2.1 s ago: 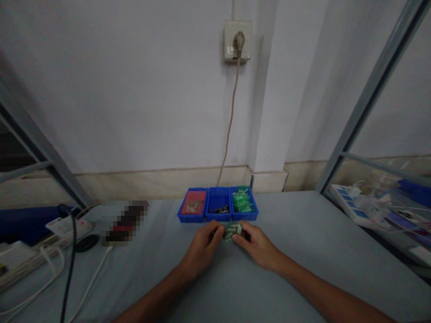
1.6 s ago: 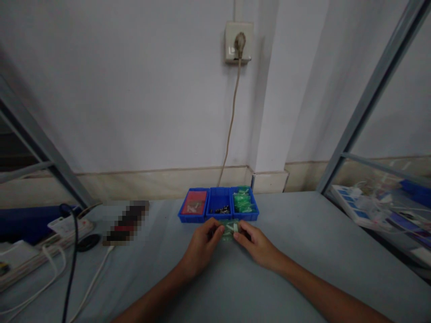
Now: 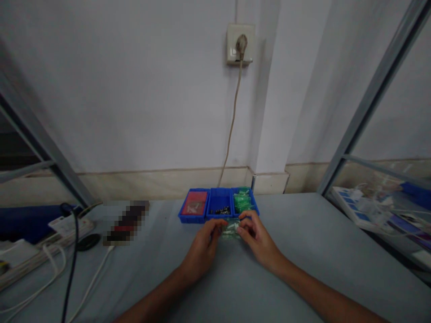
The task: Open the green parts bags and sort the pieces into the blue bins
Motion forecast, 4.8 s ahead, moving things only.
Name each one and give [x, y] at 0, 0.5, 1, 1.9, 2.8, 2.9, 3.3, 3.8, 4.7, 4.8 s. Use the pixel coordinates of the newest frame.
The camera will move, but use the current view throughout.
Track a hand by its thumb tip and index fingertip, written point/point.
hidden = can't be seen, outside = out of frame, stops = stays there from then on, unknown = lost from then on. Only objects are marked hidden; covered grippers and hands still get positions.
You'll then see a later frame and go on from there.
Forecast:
small green parts bag: [231, 229] [230, 230] [230, 235] [226, 235] [235, 238] [236, 236] [230, 229] [228, 234] [230, 230] [230, 230]
left hand: [221, 228]/[227, 226] [224, 228]/[220, 241] [223, 226]/[221, 241] [223, 226]/[220, 241] [226, 239]/[235, 227] [227, 237]/[233, 232] [224, 228]/[224, 239] [222, 229]/[229, 226] [226, 232]/[222, 216] [227, 233]/[224, 218]
right hand: [239, 227]/[239, 220] [238, 229]/[238, 226] [234, 235]/[233, 233] [236, 233]/[234, 232] [237, 230]/[241, 243] [238, 226]/[239, 242] [239, 231]/[239, 228] [235, 237]/[233, 234] [237, 229]/[237, 221] [238, 228]/[237, 221]

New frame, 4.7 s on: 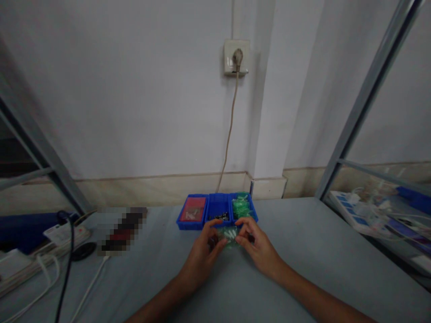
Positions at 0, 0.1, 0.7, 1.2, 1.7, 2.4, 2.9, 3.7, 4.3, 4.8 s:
stack of red bags: [193, 210] [193, 210] [193, 210] [193, 210] [193, 210] [193, 210] [193, 210] [198, 215] [198, 217] [193, 220]
left hand: [225, 238]/[221, 223] [226, 239]/[223, 224] [227, 241]/[223, 251] [224, 239]/[225, 234] [225, 240]/[227, 235] [222, 239]/[224, 232] [201, 198]/[204, 194] [207, 197]/[202, 205] stops
right hand: [236, 235]/[236, 227] [237, 234]/[236, 227] [236, 245]/[235, 240] [251, 222]/[246, 219] [252, 219]/[245, 216] [240, 232]/[243, 207] stops

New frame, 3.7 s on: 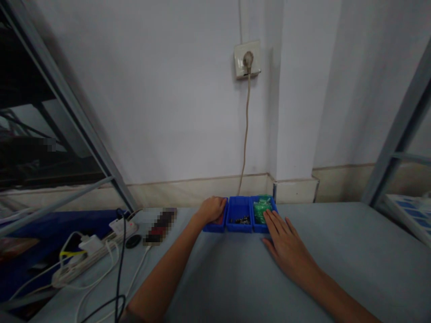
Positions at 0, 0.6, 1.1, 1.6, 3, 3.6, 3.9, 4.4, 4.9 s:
stack of red bags: [218, 217] [218, 219] [214, 221] [213, 223] [209, 269] [214, 269] [209, 267] stops
left hand: [227, 199]/[224, 207] [228, 202]/[224, 209] [226, 202]/[222, 206] [227, 201]/[221, 208] [231, 234]/[227, 244] [215, 299]/[231, 262] [205, 295]/[227, 263] [205, 295]/[223, 267] [204, 291]/[222, 265]
right hand: [265, 235]/[264, 212] [265, 236]/[264, 212] [264, 237]/[265, 213] [265, 237]/[265, 213] [265, 237]/[265, 212] [263, 237]/[264, 212] [262, 236]/[263, 212] [256, 244]/[251, 221] [251, 250]/[247, 224]

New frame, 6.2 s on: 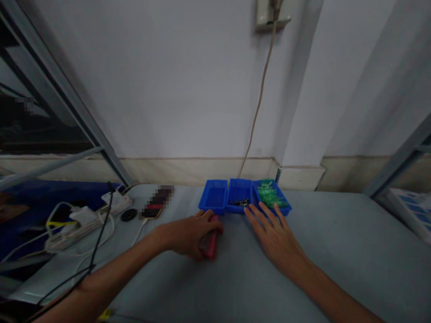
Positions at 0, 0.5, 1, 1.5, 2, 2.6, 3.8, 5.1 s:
blue plastic bin: [239, 196] [243, 216] [246, 227] [248, 228] [251, 227] [252, 212] [245, 207] [239, 197]
pile of small metal parts: [240, 203] [243, 225] [248, 238] [250, 239] [254, 238] [258, 224] [245, 238] [243, 242]
left hand: [203, 264]/[223, 235] [199, 261]/[222, 238] [201, 267]/[226, 232] [196, 269]/[218, 225] [202, 258]/[218, 222] [256, 298]/[253, 260] [260, 276]/[262, 244] [226, 207]/[230, 197]
right hand: [261, 227]/[245, 210] [254, 241]/[249, 235] [258, 229]/[265, 240] [260, 228]/[265, 238] [264, 226]/[270, 237] [266, 212]/[268, 207] [256, 225]/[255, 200] [257, 184]/[259, 185]

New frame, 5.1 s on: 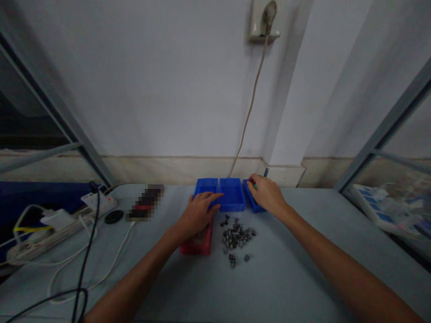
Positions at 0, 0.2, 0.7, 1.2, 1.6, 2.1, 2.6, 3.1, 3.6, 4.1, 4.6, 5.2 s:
bunch of green bags: [257, 190] [257, 190] [257, 190] [257, 190] [255, 190] [256, 193] [256, 195] [257, 193] [259, 189] [270, 175] [279, 235] [275, 237]
left hand: [219, 204]/[223, 194] [222, 206]/[226, 198] [226, 206]/[230, 196] [226, 206]/[229, 197] stops
right hand: [248, 182]/[249, 183] [255, 201]/[252, 181] [269, 208]/[251, 177] [268, 203]/[253, 185] [264, 205]/[247, 185] [264, 207]/[247, 191] [266, 208]/[247, 193] [263, 206]/[247, 190] [265, 201]/[251, 187] [275, 190]/[264, 177] [291, 255]/[274, 234] [279, 259]/[258, 219]

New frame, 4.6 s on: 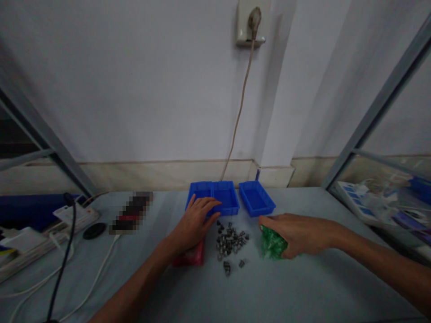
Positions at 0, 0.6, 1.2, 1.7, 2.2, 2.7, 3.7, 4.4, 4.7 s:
bunch of green bags: [273, 242] [269, 246] [268, 258] [268, 252] [266, 250] [265, 247] [265, 253] [271, 257] [272, 257]
left hand: [219, 214]/[223, 205] [219, 213]/[223, 204] [219, 214]/[223, 204] [218, 211]/[224, 203] [217, 210]/[221, 202] [213, 206]/[218, 199] [211, 206]/[212, 195] [213, 210]/[216, 197] [216, 207]/[218, 197]
right hand: [285, 258]/[268, 237] [274, 262]/[252, 222] [259, 282]/[252, 234] [261, 276]/[251, 224] [256, 276]/[251, 223] [253, 271]/[250, 226] [253, 269]/[247, 226] [258, 245]/[253, 217] [265, 214]/[257, 201]

